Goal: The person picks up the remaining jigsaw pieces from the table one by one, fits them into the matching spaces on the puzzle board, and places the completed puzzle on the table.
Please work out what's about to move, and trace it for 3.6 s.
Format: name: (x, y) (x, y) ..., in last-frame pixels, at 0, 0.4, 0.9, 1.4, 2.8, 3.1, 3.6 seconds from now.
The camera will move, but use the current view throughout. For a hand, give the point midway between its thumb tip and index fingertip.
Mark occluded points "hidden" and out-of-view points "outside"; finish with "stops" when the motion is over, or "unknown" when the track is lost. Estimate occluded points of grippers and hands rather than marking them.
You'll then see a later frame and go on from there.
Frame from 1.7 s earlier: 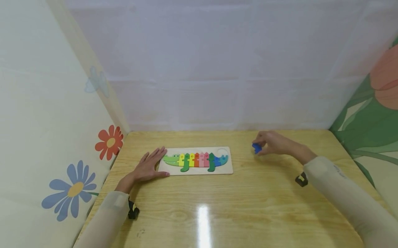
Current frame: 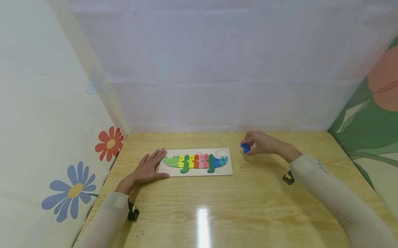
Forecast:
dark blue jigsaw piece: (246, 148) (242, 149) (239, 149) (234, 149) (225, 151) stops
right hand: (237, 150) (234, 152) (230, 152) (226, 152) (217, 154) stops

